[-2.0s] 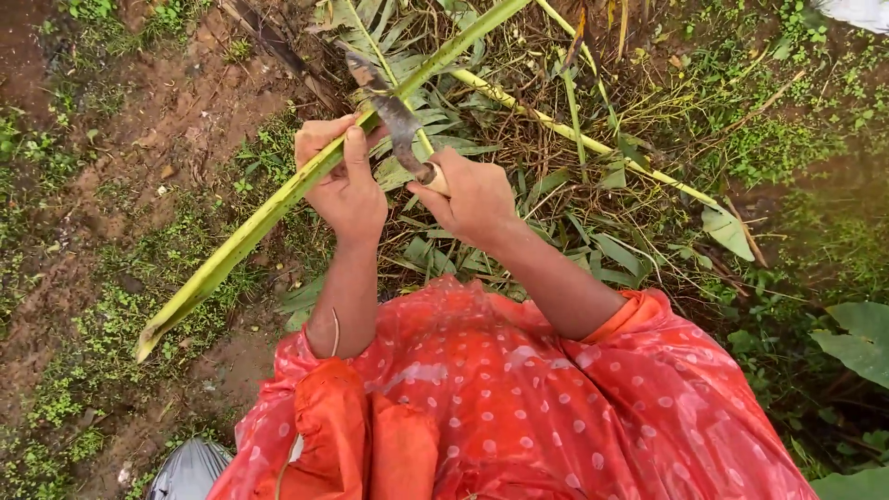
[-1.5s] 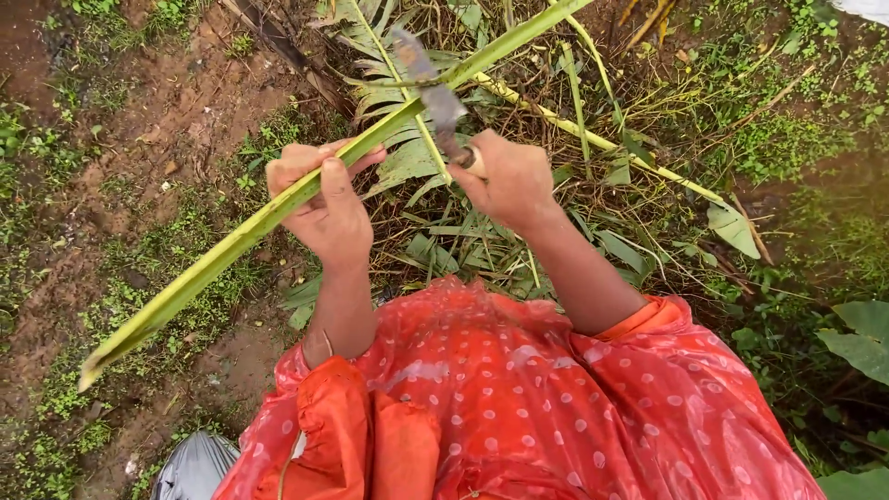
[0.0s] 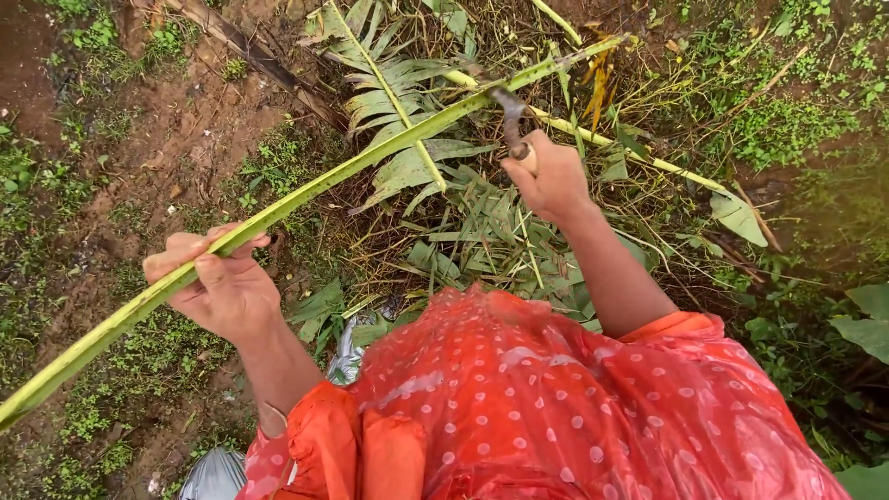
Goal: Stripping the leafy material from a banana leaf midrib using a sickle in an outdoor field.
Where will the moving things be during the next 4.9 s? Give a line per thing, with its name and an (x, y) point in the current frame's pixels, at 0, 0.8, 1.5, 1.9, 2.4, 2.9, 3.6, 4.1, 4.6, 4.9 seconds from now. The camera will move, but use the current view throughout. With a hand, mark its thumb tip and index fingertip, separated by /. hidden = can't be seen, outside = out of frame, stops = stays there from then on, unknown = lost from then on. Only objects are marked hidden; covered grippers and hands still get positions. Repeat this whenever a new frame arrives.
sickle with wooden handle: (513, 128) (593, 93) (527, 167) (466, 208) (473, 226) (454, 246) (502, 202) (486, 250) (529, 228) (548, 246)
long green banana leaf midrib: (308, 192) (283, 210) (249, 283) (252, 259) (255, 224) (242, 245) (180, 334) (216, 355) (325, 251) (316, 223)
left hand: (202, 255)/(198, 254) (125, 314)/(112, 308) (293, 249)/(292, 249) (330, 243)/(334, 244) (342, 246)/(332, 223) (433, 274)/(439, 263) (302, 273)/(307, 264) (301, 272)/(306, 264) (432, 251)/(439, 248) (407, 232)/(415, 233)
right hand: (505, 160)/(520, 162) (583, 123)/(583, 127) (496, 195)/(508, 195) (460, 242)/(456, 224) (468, 259)/(477, 250) (452, 278)/(450, 258) (490, 221)/(502, 234) (479, 262)/(488, 268) (514, 250)/(520, 249) (543, 274)/(551, 270)

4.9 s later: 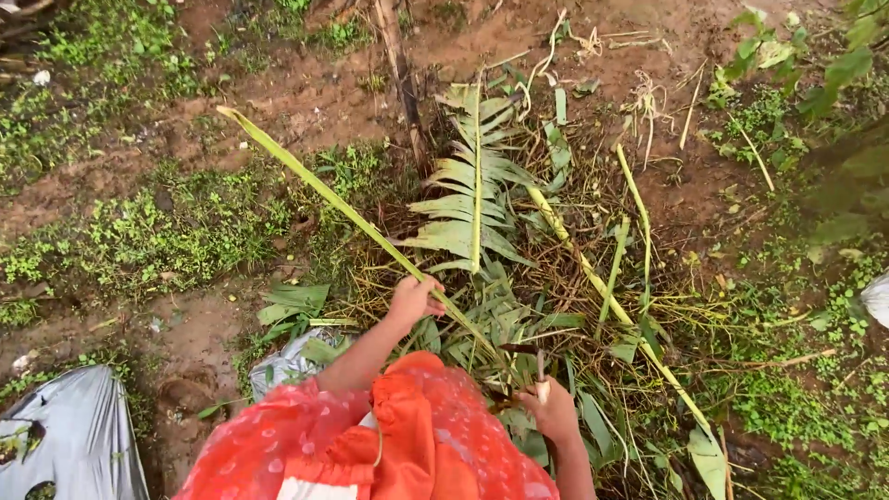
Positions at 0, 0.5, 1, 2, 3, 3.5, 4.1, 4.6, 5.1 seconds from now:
sickle with wooden handle: (540, 375) (580, 398) (520, 374) (325, 342) (434, 330) (473, 334) (466, 327) (465, 327) (450, 334)
long green banana leaf midrib: (368, 229) (413, 286) hidden hidden hidden hidden hidden hidden hidden
left hand: (434, 285)/(440, 290) (404, 296)/(407, 301) (490, 389)/(499, 372) (335, 359)/(342, 350) (420, 345)/(429, 345) (449, 343)/(454, 347) (446, 343)/(451, 344) (449, 353)/(456, 342) (435, 349)/(441, 347)
right hand: (522, 398)/(531, 400) (548, 406)/(560, 415) (498, 395)/(511, 398) (331, 366)/(339, 362) (424, 348)/(428, 352) (461, 345)/(460, 345) (456, 345)/(459, 343) (454, 346)/(458, 339) (433, 355)/(447, 340)

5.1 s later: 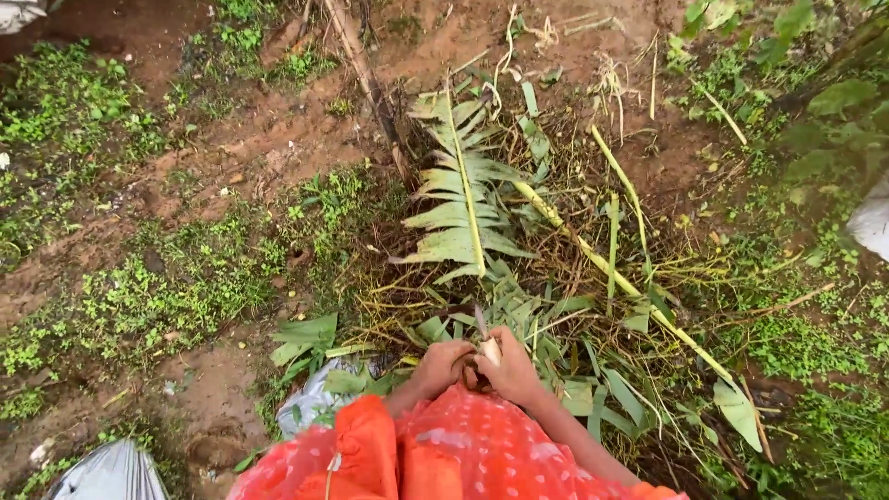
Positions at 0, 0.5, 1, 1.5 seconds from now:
sickle with wooden handle: (485, 335) (485, 342) (484, 329) (729, 223)
right hand: (473, 359)/(482, 341) (474, 366)/(482, 349) (476, 357)/(488, 338) (693, 226)/(711, 224)

